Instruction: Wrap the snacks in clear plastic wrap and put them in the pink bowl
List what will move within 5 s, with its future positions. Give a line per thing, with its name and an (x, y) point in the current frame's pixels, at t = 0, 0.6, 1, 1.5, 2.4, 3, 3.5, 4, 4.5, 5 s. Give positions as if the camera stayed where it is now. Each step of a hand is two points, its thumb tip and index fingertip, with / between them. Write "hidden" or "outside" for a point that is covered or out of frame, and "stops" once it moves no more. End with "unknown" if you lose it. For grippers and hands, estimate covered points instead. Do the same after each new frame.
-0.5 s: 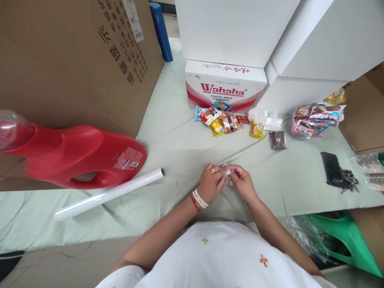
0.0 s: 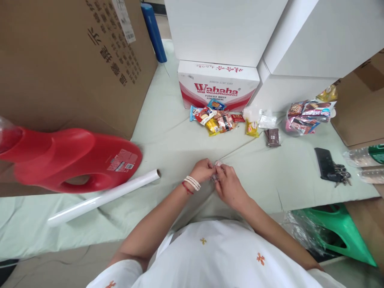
red snack packet in clear wrap: (215, 170) (268, 145) (264, 138) stops
clear plastic wrap sheet: (252, 114) (252, 114) (252, 114) (248, 114) (214, 168) (217, 180) (217, 177) (217, 177) (220, 187) (226, 187)
clear plastic wrap sheet: (268, 122) (268, 122) (277, 133) (274, 123) stops
left hand: (218, 169)/(213, 169) (202, 175)/(199, 175) (196, 190)/(192, 188) (191, 192)/(189, 192) (201, 172)/(198, 174) (204, 175)/(201, 178) (187, 166)/(182, 168) (204, 175)/(202, 181) (224, 180)/(221, 185) (227, 188)/(222, 190)
right hand: (216, 180)/(212, 166) (272, 145)/(274, 148) (274, 141)/(281, 133) (254, 115)/(253, 116) (237, 168)/(238, 173) (222, 174)/(222, 176) (234, 168)/(235, 172) (236, 180)/(234, 175) (237, 187)/(240, 186) (246, 197)/(250, 198)

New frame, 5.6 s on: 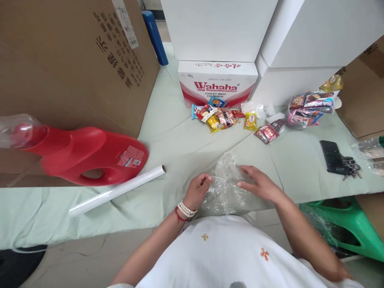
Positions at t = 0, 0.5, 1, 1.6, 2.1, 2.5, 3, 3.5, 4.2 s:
brown snack packet: (229, 118) (229, 118) (229, 118) (229, 118) (224, 119) (240, 100) (235, 112) (241, 109) (218, 168)
small red snack packet: (239, 114) (239, 114) (239, 114) (239, 114) (239, 114) (239, 114) (236, 117) (238, 105) (216, 163)
clear plastic wrap sheet: (224, 186) (215, 184) (226, 176) (224, 164) (224, 164) (224, 164) (224, 164) (224, 164) (221, 169)
left hand: (214, 177)/(212, 184) (179, 177)/(179, 176) (196, 160)/(196, 170) (211, 175)/(212, 161) (209, 178)/(207, 161) (208, 180)/(207, 164) (206, 184)/(204, 166) (207, 186)/(203, 163) (190, 186)/(206, 174)
right hand: (239, 182)/(239, 170) (243, 158)/(244, 163) (251, 158)/(251, 162) (258, 156)/(258, 157) (221, 124)/(226, 121) (239, 102)/(241, 99) (239, 118)/(237, 109) (239, 116)/(240, 105) (239, 197)/(232, 192)

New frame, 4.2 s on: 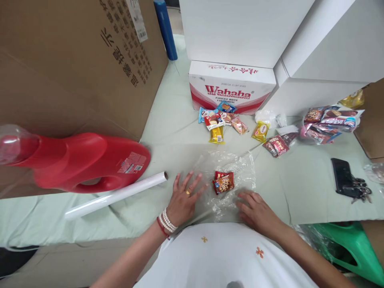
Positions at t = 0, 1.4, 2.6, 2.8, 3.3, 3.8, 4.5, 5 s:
brown snack packet: (224, 184) (224, 184) (227, 175) (220, 173) (292, 167) (295, 151) stops
clear plastic wrap sheet: (227, 182) (223, 171) (230, 175) (220, 173) (293, 167) (295, 151) stops
clear plastic wrap sheet: (287, 130) (287, 130) (287, 130) (287, 130) (287, 130) (287, 130) (231, 177) (229, 177)
left hand: (192, 197)/(210, 186) (208, 171)/(196, 154) (223, 178)/(226, 165) (221, 176)/(216, 160) (228, 186)/(225, 174) (201, 195)/(199, 191) (234, 182)/(227, 179) (227, 179)/(223, 179)
right hand: (242, 214)/(235, 207) (226, 160)/(224, 152) (235, 178)/(231, 179) (223, 177)/(220, 173) (302, 165)/(296, 161) (303, 141)/(300, 135) (233, 180)/(234, 182) (234, 177)/(235, 180)

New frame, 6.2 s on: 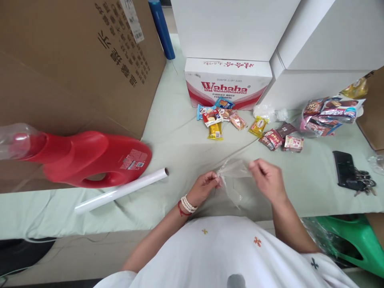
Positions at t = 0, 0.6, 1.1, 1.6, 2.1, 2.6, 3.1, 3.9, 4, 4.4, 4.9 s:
yellow snack packet: (259, 126) (259, 126) (259, 126) (259, 126) (259, 126) (259, 126) (253, 120) (227, 175) stops
clear plastic wrap sheet: (235, 179) (225, 174) (221, 171) (219, 168) (219, 170) (229, 179) (229, 179) (221, 180) (221, 180) (221, 171) (216, 165)
left hand: (221, 179)/(218, 184) (212, 167)/(208, 172) (216, 169)/(215, 177) (219, 173)/(215, 178) (188, 170)/(181, 171) (221, 188)/(225, 171) (223, 194)/(223, 168) (197, 212)/(210, 198) (194, 220)/(206, 207) (197, 177)/(197, 180) (212, 181)/(224, 174)
right hand: (244, 165)/(244, 170) (244, 174)/(244, 176) (223, 177)/(224, 180) (227, 170)/(227, 174) (252, 170)/(253, 175) (271, 166)/(270, 171) (254, 124)/(257, 118) (239, 205)/(233, 192) (244, 214)/(239, 204) (248, 175)/(246, 178) (229, 151)/(229, 140)

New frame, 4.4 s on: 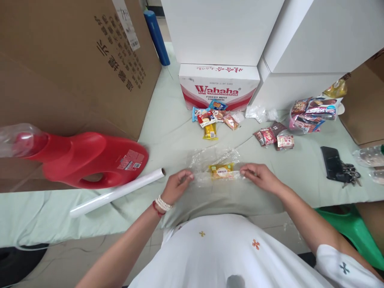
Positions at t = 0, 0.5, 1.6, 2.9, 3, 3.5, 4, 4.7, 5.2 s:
yellow snack packet: (221, 170) (221, 170) (218, 172) (215, 173) (217, 170) (274, 152) stops
clear plastic wrap sheet: (217, 169) (212, 164) (214, 175) (215, 169) (218, 167) (274, 152) stops
clear plastic wrap sheet: hidden hidden hidden hidden hidden hidden hidden (235, 148) (213, 167)
clear plastic wrap sheet: hidden hidden hidden hidden hidden hidden hidden (237, 146) (237, 162)
left hand: (193, 175)/(193, 178) (208, 178)/(219, 171) (201, 181)/(198, 185) (220, 167)/(215, 165) (222, 166)/(218, 164) (211, 171)/(208, 170) (197, 185)/(195, 184) (211, 175)/(210, 178) (211, 168)/(206, 171)
right hand: (242, 171)/(240, 174) (224, 150)/(224, 140) (231, 183)/(221, 180) (213, 186)/(215, 166) (216, 182)/(215, 166) (281, 151)/(283, 153) (289, 127)/(288, 127) (243, 152)/(245, 155) (253, 160)/(254, 162)

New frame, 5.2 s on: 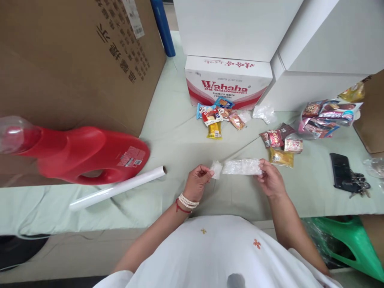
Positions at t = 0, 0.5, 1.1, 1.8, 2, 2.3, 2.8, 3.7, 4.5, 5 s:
clear plastic wrap sheet: (216, 169) (222, 170) (219, 175) (220, 169) (221, 170) (221, 176) (223, 179) (219, 180) (220, 183) (218, 185)
clear plastic wrap sheet: (242, 167) (249, 138) stops
left hand: (214, 171)/(208, 173) (215, 177)/(217, 178) (202, 167)/(201, 168) (215, 175)/(209, 167) (211, 170)/(214, 169) (215, 177)/(216, 178) (215, 172)/(213, 165) (219, 176)/(212, 181) (218, 173)/(215, 169) (216, 170)/(220, 168)
right hand: (259, 164)/(260, 167) (233, 166)/(230, 167) (237, 174)/(238, 175) (223, 176)/(218, 176) (226, 176)/(224, 176) (220, 178)/(223, 177) (232, 184)/(235, 188) (237, 158)/(237, 163) (225, 175)/(228, 179) (224, 166)/(224, 164)

